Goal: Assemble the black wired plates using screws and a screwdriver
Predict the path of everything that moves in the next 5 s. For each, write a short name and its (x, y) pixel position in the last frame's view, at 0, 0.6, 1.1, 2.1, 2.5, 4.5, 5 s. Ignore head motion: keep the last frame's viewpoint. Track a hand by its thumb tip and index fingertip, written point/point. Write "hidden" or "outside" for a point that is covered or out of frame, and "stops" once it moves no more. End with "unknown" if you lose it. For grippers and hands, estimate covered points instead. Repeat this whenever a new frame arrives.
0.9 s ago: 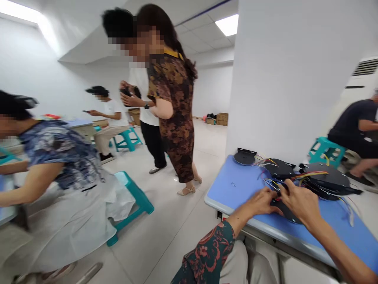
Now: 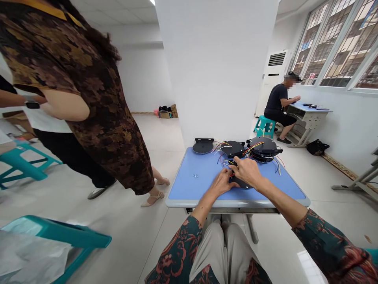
black round wired plate: (241, 179) (242, 180) (240, 179) (242, 178) (242, 173) (236, 143) (236, 143)
black-handled screwdriver: (233, 165) (233, 164) (233, 165) (258, 182) (271, 191) (248, 173) (248, 173)
left hand: (240, 185)/(236, 176) (239, 184)/(236, 173) (239, 184)/(236, 176) (234, 180)/(232, 181) (234, 180)/(227, 175) unknown
right hand: (231, 166)/(235, 164) (230, 166)/(231, 164) (232, 166)/(233, 164) (249, 181)/(257, 185) (252, 174)/(259, 179) (240, 160)/(239, 162) (239, 160)/(239, 163)

